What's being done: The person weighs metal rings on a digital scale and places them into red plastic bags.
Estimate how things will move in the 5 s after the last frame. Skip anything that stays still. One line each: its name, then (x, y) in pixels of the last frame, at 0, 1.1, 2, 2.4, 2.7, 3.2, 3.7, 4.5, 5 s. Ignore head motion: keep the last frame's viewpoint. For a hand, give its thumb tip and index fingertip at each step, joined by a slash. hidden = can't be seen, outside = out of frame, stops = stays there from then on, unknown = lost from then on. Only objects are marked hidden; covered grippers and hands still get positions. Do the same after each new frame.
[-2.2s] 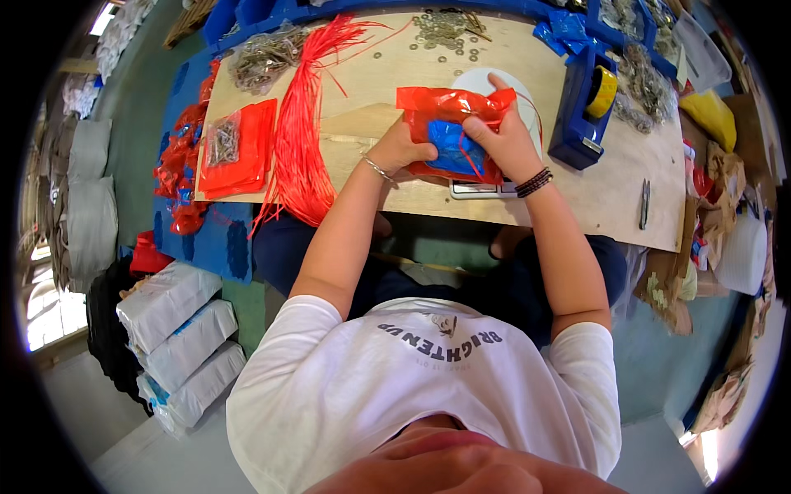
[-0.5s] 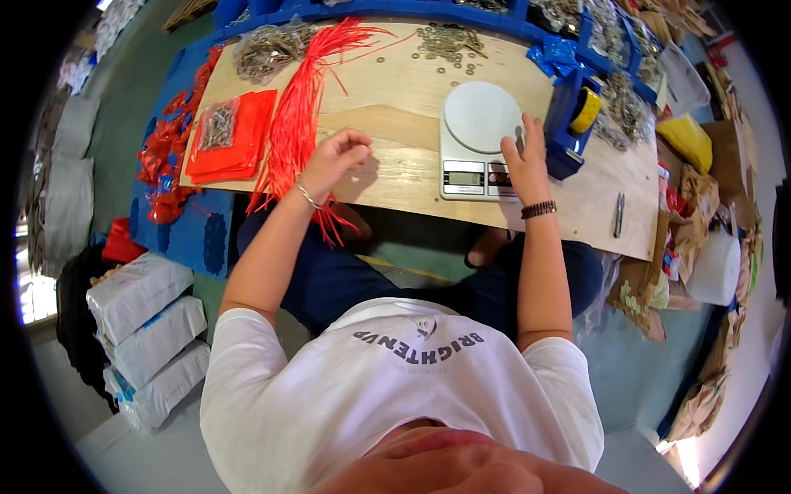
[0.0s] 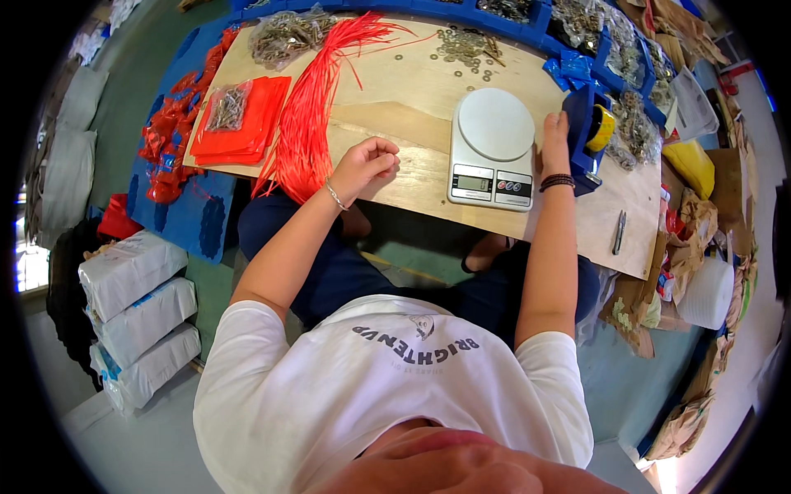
red plastic bag: (243, 119) (250, 116) (341, 136) (357, 146) (351, 145) (352, 141) (359, 169) (377, 157) (385, 134)
large clear packet of bolts: hidden hidden hidden (282, 34) (285, 39) (270, 37) (504, 117) (499, 139) (499, 139)
left hand: (392, 156)/(396, 152) (253, 129)/(244, 128) (358, 157)/(354, 155) (295, 60)/(291, 56) (270, 44)/(270, 35) (250, 25)/(249, 18) (488, 92)/(495, 95) (395, 120)/(390, 125) (401, 136)/(391, 137)
right hand: (549, 115)/(559, 114) (403, 215)/(408, 208) (377, 155)/(375, 159) (377, 161)/(393, 165) (372, 169)/(395, 175) (364, 165)/(381, 171) (361, 165)/(378, 166) (392, 136)/(392, 137) (383, 149)/(391, 150)

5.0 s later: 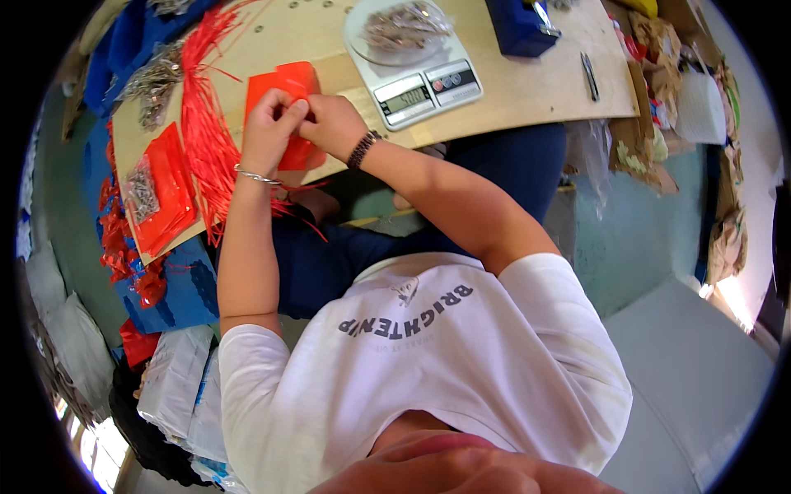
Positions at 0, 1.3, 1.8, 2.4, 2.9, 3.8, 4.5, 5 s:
red plastic bag: (284, 111) (293, 96) (272, 104) (248, 116) (254, 112) (262, 108) stops
large clear packet of bolts: (403, 28) (384, 64) (331, 116) hidden hidden hidden hidden hidden
clear packet of brass screws: hidden hidden hidden hidden outside outside (397, 24) (397, 24)
left hand: (302, 101)/(294, 108) (331, 114)/(336, 110) (294, 84)/(301, 77) (301, 90)/(310, 78) (292, 90)/(302, 80) (297, 86)/(306, 79) (301, 83)/(298, 73) (320, 85)/(305, 98)
right hand: (294, 125)/(304, 119) (410, 57)/(406, 31) (350, 115)/(334, 87) (336, 129)/(340, 120) outside outside (505, 56)/(503, 54) (489, 23)/(489, 7)

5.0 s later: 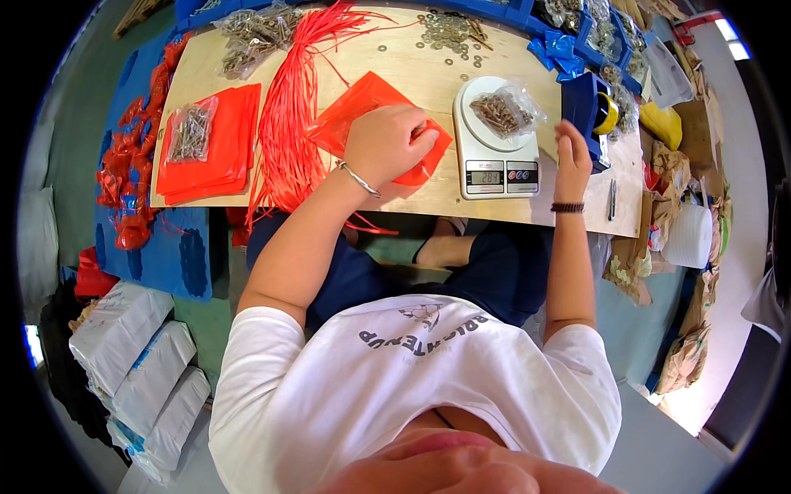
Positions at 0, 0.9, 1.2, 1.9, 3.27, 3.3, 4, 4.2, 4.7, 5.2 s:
red plastic bag: (377, 126) (370, 125) (390, 142) (396, 129) (394, 123) stops
clear packet of brass screws: (504, 112) (454, 146) (437, 146) hidden hidden hidden hidden hidden hidden hidden
narrow clear packet of metal fittings: hidden hidden hidden hidden hidden hidden (577, 30) (559, 63) (504, 113) (504, 113)
small clear packet of metal parts: hidden hidden hidden hidden hidden hidden (580, 28) (558, 57) (592, 105) (448, 189)
left hand: (433, 133)/(413, 137) (443, 150)/(425, 156) (436, 175)/(417, 181) (409, 106)/(397, 109) (420, 124)/(404, 127) (420, 124)/(405, 127) (420, 123)/(405, 126) (420, 120)/(407, 124) (428, 127)/(412, 125) (424, 140)/(409, 136)
right hand: (561, 136)/(564, 123) (467, 139)/(449, 138) (426, 145)/(409, 145) (401, 178)/(392, 160) outside outside (577, 19)/(571, 17) (547, 65)/(549, 50) (587, 126)/(592, 99) (480, 200)/(451, 194)

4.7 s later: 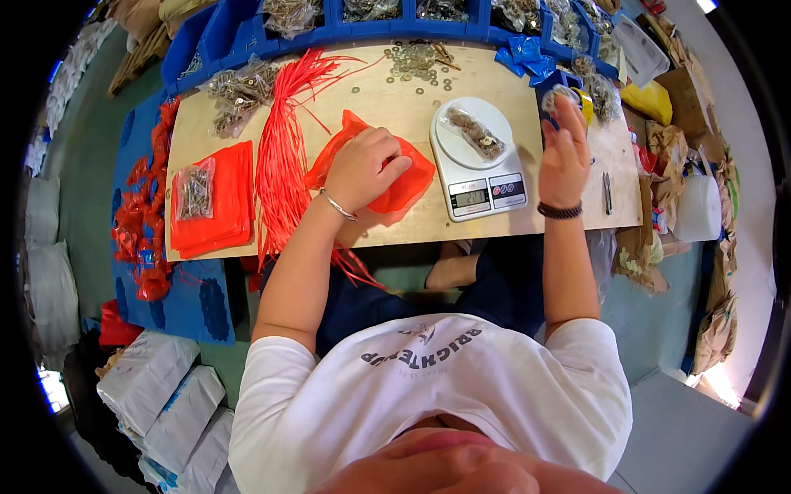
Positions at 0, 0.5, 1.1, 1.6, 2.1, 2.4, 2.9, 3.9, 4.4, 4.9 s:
small clear packet of metal parts: (560, 105) (430, 217) (405, 206) (421, 223) hidden hidden hidden hidden hidden hidden
left hand: (406, 161)/(392, 161) (405, 174)/(392, 172) (410, 181)/(398, 178) (404, 182)/(390, 184) (412, 181)/(398, 182) (415, 182)/(399, 180) (412, 182)/(397, 179) (407, 189)/(397, 187) (417, 180)/(402, 181) (412, 180)/(400, 183)
right hand: (559, 128)/(560, 99) (462, 223)/(436, 221) (402, 223)/(407, 208) (435, 224)/(425, 219) (373, 201)/(368, 190) (374, 200)/(368, 197) (475, 134)/(480, 121) (380, 192)/(382, 187) (443, 64)/(435, 56) (444, 6)/outside

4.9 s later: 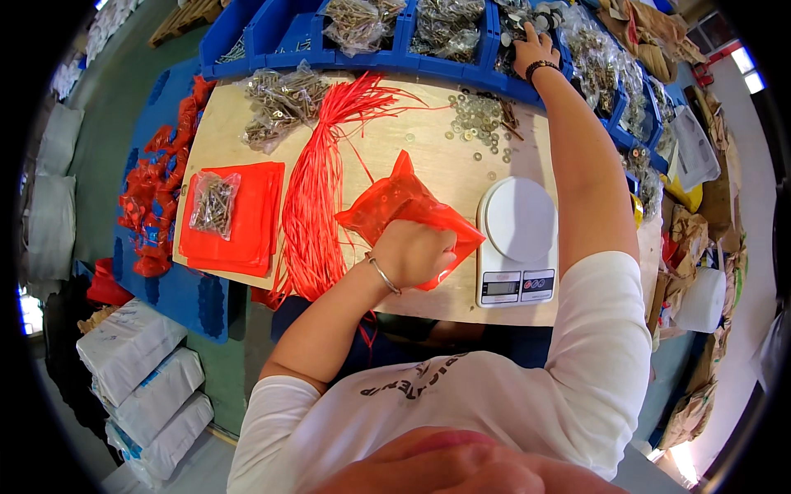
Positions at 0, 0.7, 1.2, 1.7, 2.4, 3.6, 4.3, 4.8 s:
red plastic bag: (405, 219) (409, 215) (410, 219) (410, 225) (408, 223) (420, 224) (424, 229) (441, 241)
clear packet of black and silver discs: (519, 43) (561, 132) (529, 216) (529, 216) (518, 214) hidden (424, 231) (442, 236)
left hand: (450, 255)/(436, 254) (448, 250)/(437, 243) (441, 254)/(429, 247) (435, 262)/(422, 255) (441, 261)/(429, 254) (457, 269)/(439, 264) (392, 174)/(398, 174) (376, 191)/(401, 198)
right hand: (520, 56)/(517, 44) (584, 159)/(586, 123) (556, 276)/(560, 267) (578, 273)/(569, 276) (519, 235)/(511, 222) (443, 224)/(433, 210) (431, 286)/(436, 282) (496, 249)/(504, 250)

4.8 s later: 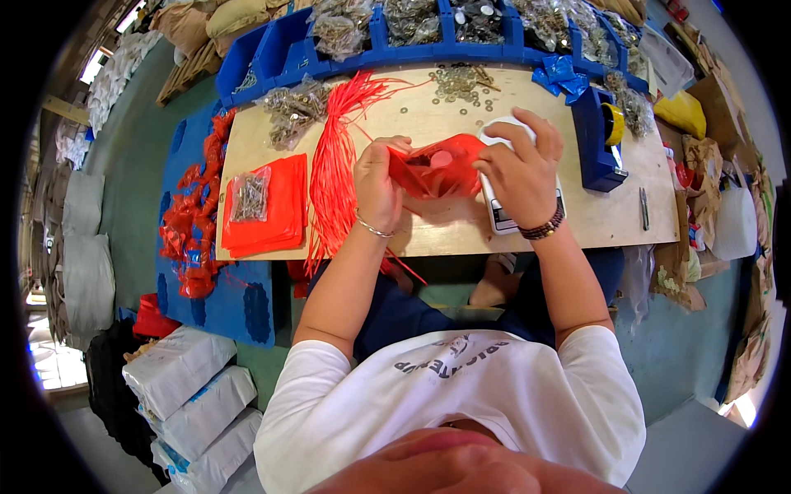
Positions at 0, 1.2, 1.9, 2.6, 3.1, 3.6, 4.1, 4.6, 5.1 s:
red plastic bag: (438, 168) (431, 169) (433, 159) (440, 151) (447, 168) (448, 176) (437, 146) (447, 159) (443, 169)
left hand: (377, 141)/(399, 145) (390, 166)/(392, 152) (378, 123)/(382, 132) (412, 135)/(399, 126) (432, 200)/(415, 191) (456, 222)/(445, 195) (418, 150)/(401, 143) (426, 169)/(414, 164) (430, 195)/(418, 192)
right hand: (484, 161)/(490, 160) (473, 178)/(486, 127) (473, 110)/(465, 118) (474, 124)/(476, 138) (497, 160)/(498, 168) (499, 165)/(500, 174) (476, 106)/(474, 114) (480, 140)/(485, 136) (485, 172)/(489, 172)

